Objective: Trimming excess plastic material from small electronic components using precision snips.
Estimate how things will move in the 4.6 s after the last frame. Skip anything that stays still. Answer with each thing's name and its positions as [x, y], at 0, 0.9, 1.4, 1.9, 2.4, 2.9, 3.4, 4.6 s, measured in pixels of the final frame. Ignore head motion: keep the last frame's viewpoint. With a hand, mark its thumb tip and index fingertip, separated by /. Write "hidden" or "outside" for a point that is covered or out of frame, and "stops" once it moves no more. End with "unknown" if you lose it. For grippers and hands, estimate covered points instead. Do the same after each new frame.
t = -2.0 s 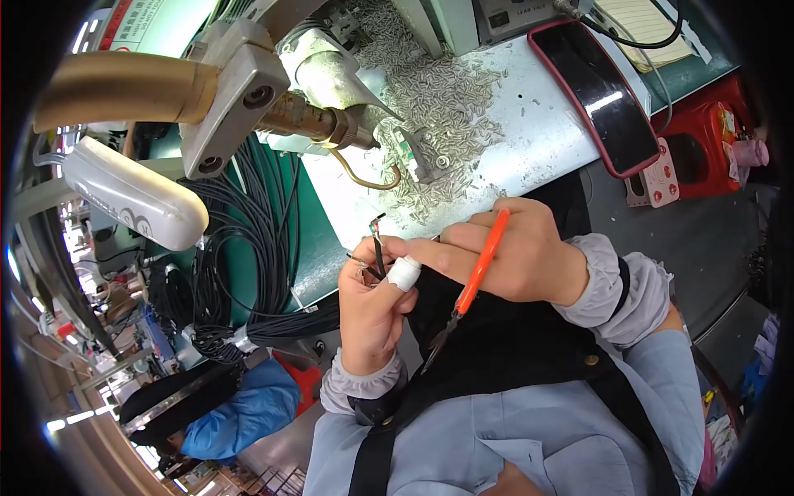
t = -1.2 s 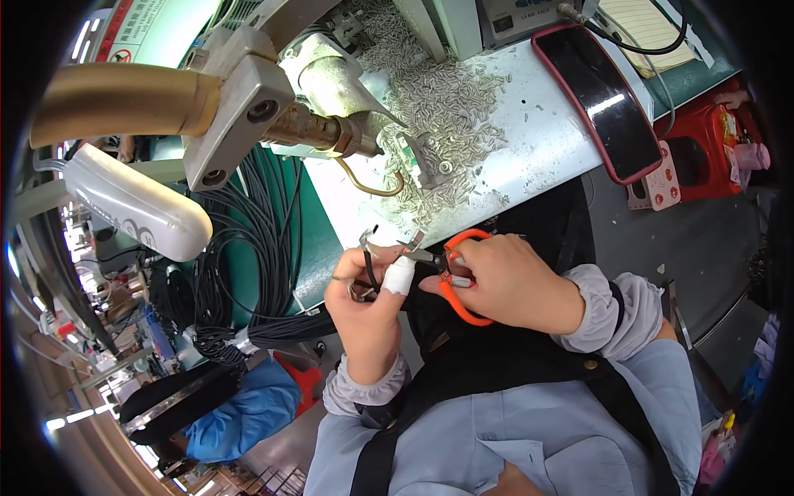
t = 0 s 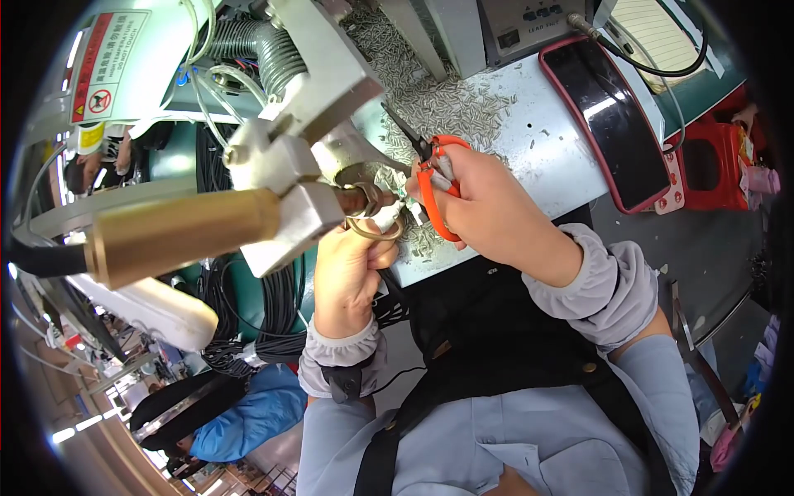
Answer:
orange-handled snips: [432, 171] [480, 270] [479, 313] [479, 273] [471, 306] [485, 282] [482, 284] [451, 191]
few black cables with metal connectors: [392, 205] [412, 290] [374, 302] [418, 287] [420, 292] [420, 282] [398, 258] [390, 213]
left hand: [375, 208]/[385, 199] [422, 290]/[415, 281] [422, 296]/[414, 279] [423, 291]/[413, 274] [429, 293]/[419, 279] [422, 291]/[410, 274] [402, 251]/[397, 242] [379, 226]/[389, 220]
right hand: [420, 185]/[425, 191] [440, 278]/[452, 285] [463, 292]/[452, 282] [444, 286]/[444, 268] [450, 283]/[456, 274] [442, 299]/[465, 288] [447, 287]/[477, 287] [427, 202]/[436, 205]

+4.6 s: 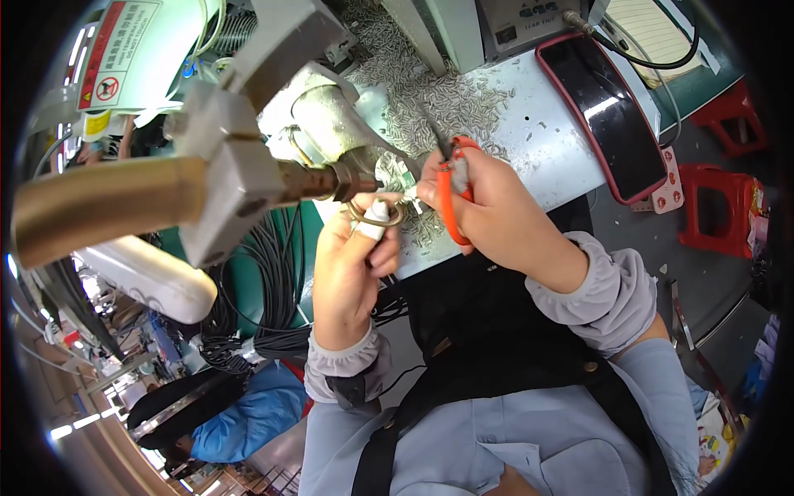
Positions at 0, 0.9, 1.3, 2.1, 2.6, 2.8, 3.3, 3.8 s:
orange-handled snips: [452, 180] [465, 262] [472, 247] [478, 269] [463, 285] [479, 269] [434, 164] [441, 170]
few black cables with metal connectors: [391, 202] [412, 276] [425, 282] [421, 273] [420, 266] [409, 229] [399, 193] [399, 196]
left hand: [380, 214]/[390, 209] [418, 277]/[411, 266] [425, 282]/[419, 270] [424, 282]/[413, 268] [419, 286]/[407, 268] [399, 237]/[396, 222] [382, 201]/[389, 195] [385, 204]/[387, 210]
right hand: [429, 190]/[437, 194] [433, 262]/[445, 273] [439, 276]/[452, 293] [442, 272]/[440, 259] [450, 290]/[475, 277] [445, 279]/[472, 274] [417, 178]/[431, 185] [419, 181]/[434, 181]

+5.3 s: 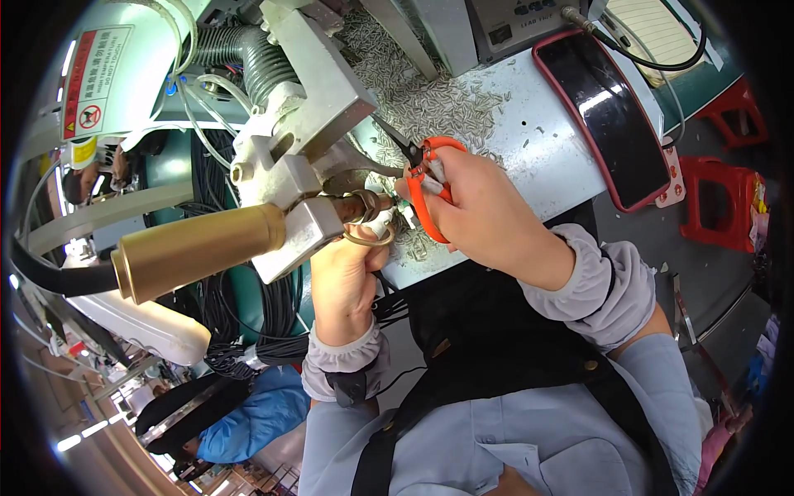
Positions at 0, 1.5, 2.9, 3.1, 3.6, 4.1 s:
orange-handled snips: [424, 174] [474, 274] [466, 300] [461, 298] [481, 260] [429, 181]
few black cables with metal connectors: [395, 208] [425, 300] [414, 284] [413, 282] [390, 222] [387, 203]
left hand: [373, 216]/[378, 205] [420, 298]/[415, 288] [413, 304]/[397, 286] [413, 302]/[398, 286] [394, 236]/[386, 219] [375, 219]/[375, 202]
right hand: [407, 187]/[422, 187] [434, 296]/[444, 305] [443, 318]/[467, 296] [440, 318]/[474, 297] [441, 267]/[462, 272] [406, 196]/[426, 200]

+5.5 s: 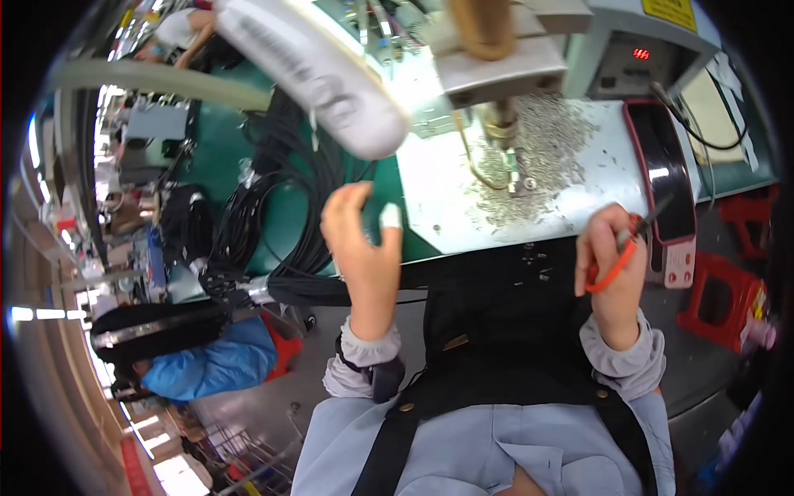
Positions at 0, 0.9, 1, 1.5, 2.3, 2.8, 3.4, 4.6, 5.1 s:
orange-handled snips: [620, 248] [528, 291] [518, 290] [402, 292] [263, 267] [274, 279] [276, 330] [420, 336] [434, 306]
bundle of black cables with metal connectors: [310, 217] [317, 231] [318, 237] [228, 244] [210, 254] [182, 279] [177, 400] [256, 409] [283, 368]
left hand: [390, 220]/[363, 190] [378, 256]/[341, 227] [379, 273]/[347, 246] [238, 220]/[268, 200] [175, 238]/[181, 225] [127, 236]/[125, 218] [206, 348]/[204, 305] [284, 329]/[311, 295] [354, 317]/[351, 278]
right hand: [593, 222]/[588, 239] [499, 278]/[506, 290] [488, 281]/[496, 292] [380, 292]/[366, 279] [256, 268]/[238, 249] [269, 290]/[259, 270] [258, 337]/[254, 323] [360, 335]/[361, 325] [387, 313]/[404, 302]

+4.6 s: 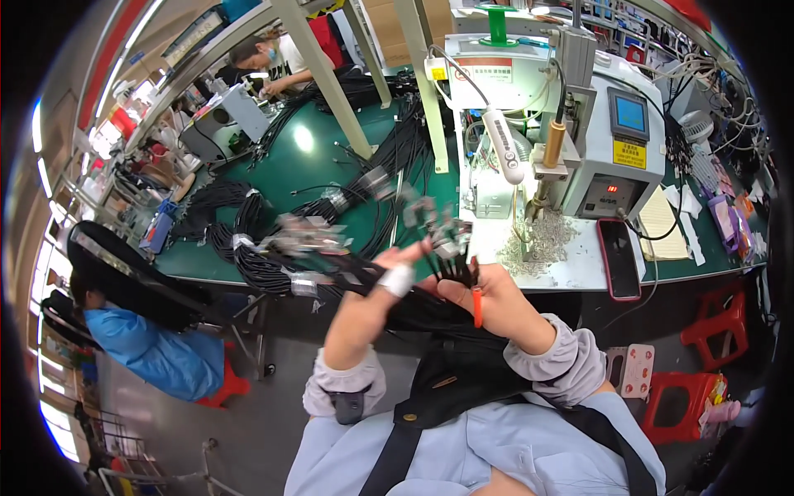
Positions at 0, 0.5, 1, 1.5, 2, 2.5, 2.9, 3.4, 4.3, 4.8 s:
orange-handled snips: [476, 298] [472, 302] [516, 302] [501, 312] [437, 332] [475, 353] [544, 350] [559, 312] [535, 322] [539, 308]
bundle of black cables with metal connectors: [391, 279] [416, 266] [399, 273] [412, 271] [397, 274] [438, 284] [449, 324] [494, 307] [482, 281] [475, 293]
left hand: [394, 264]/[418, 253] [448, 268]/[449, 249] [411, 247]/[409, 235] [452, 263]/[455, 249] [407, 241]/[416, 234] [448, 293]/[460, 286] [513, 335]/[522, 324] [513, 319]/[517, 310] [501, 300]/[502, 288] [503, 304]/[502, 288]
right hand: [439, 288]/[433, 291] [442, 298]/[450, 299] [479, 290]/[484, 288] [468, 304]/[471, 291] [429, 342]/[426, 321] [474, 362]/[466, 343] [521, 359]/[519, 314] [532, 312]/[531, 281] [527, 301]/[529, 293] [524, 294]/[523, 292]

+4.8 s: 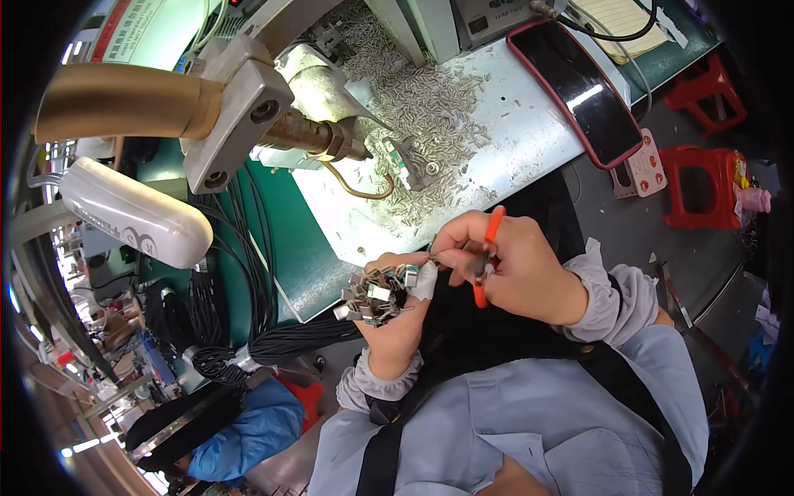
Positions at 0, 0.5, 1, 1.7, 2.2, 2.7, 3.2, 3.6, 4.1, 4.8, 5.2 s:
orange-handled snips: [484, 260] [495, 246] [463, 272] [416, 146] [416, 149] [474, 159] [499, 192] [455, 169] [496, 138] [469, 221] [489, 292]
bundle of black cables with metal connectors: [378, 295] [375, 279] [363, 288] [367, 236] [368, 236] [352, 257] [361, 273] [354, 273] [351, 268] [367, 277] [362, 276]
left hand: [429, 274]/[412, 258] [423, 275]/[409, 257] [413, 273]/[397, 257] [367, 184]/[369, 174] [367, 182]/[372, 176] [374, 239]/[376, 224] [412, 260]/[409, 239] [400, 258]/[401, 234] [396, 251]/[400, 233] [418, 257]/[405, 241] [413, 263]/[397, 248]
right hand: [448, 256]/[447, 246] [452, 257]/[461, 253] [446, 287]/[477, 270] [399, 156]/[423, 167] [402, 160]/[411, 161] [482, 160]/[494, 150] [498, 185]/[502, 177] [498, 175]/[500, 168] [508, 147]/[517, 145] [448, 250]/[436, 235] [460, 254]/[441, 241]

